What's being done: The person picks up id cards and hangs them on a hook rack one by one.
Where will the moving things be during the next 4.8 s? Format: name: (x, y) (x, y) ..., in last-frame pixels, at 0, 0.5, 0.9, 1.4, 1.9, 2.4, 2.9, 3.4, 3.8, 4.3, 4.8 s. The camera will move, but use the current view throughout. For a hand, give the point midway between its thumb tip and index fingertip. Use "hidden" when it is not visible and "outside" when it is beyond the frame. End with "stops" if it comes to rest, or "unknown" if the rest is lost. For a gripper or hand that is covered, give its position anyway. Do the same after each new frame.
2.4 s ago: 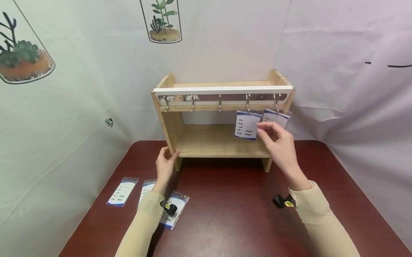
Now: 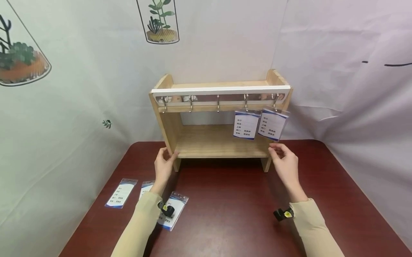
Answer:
left hand: (170, 151) (170, 151) (170, 151) (170, 151) (170, 151) (170, 151) (170, 151) (168, 157) (168, 168) (169, 183) (173, 195)
right hand: (269, 146) (277, 144) (275, 145) (270, 146) stops

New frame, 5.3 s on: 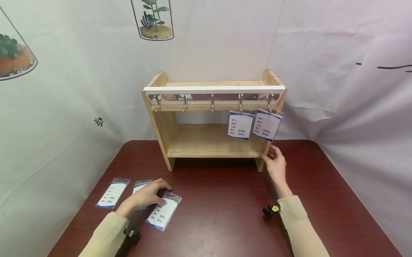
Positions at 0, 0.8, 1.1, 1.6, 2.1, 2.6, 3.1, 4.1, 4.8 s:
white and blue ID card in clear sleeve: (164, 211) (164, 210) (167, 210) (182, 200) (192, 183) (198, 169) (205, 153) (211, 128) (213, 123)
left hand: (165, 200) (163, 198) (166, 197) (177, 188) (184, 177) (188, 164) (194, 146) (204, 116) (206, 110)

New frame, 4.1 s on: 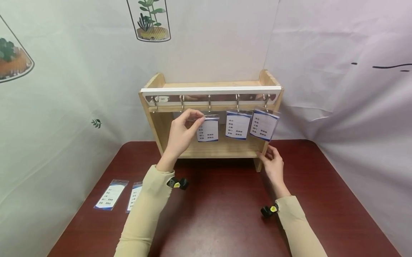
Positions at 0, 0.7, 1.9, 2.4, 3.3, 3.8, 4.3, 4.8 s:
left hand: (201, 117) (203, 111) (204, 110) (203, 109) (204, 109) (203, 109) (199, 112) (195, 118)

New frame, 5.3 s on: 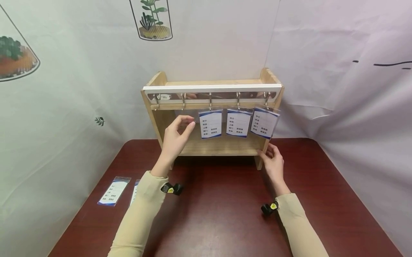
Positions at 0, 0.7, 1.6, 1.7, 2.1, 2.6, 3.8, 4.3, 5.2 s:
left hand: (191, 121) (176, 128) (149, 141) (147, 141) (140, 145) (132, 157) (135, 181) (137, 186) (135, 191)

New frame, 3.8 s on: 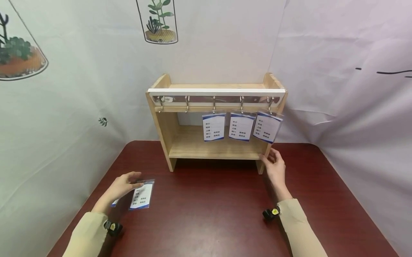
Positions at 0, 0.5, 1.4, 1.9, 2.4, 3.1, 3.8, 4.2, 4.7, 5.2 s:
white and blue ID card in clear sleeve: (142, 195) (142, 195) (142, 195) (143, 194) (146, 194) (146, 194) (156, 185) (159, 180) (168, 174) (175, 171)
left hand: (137, 182) (138, 186) (137, 191) (137, 191) (139, 191) (138, 188) (145, 178) (150, 172) (158, 168) (165, 165)

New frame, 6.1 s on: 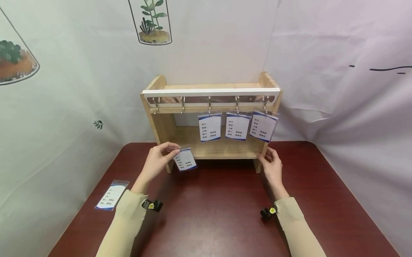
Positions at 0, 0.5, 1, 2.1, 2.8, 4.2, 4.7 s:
white and blue ID card in clear sleeve: (184, 158) (187, 146) (188, 136) (187, 123) stops
left hand: (175, 150) (176, 137) (176, 126) (175, 113) (177, 112) stops

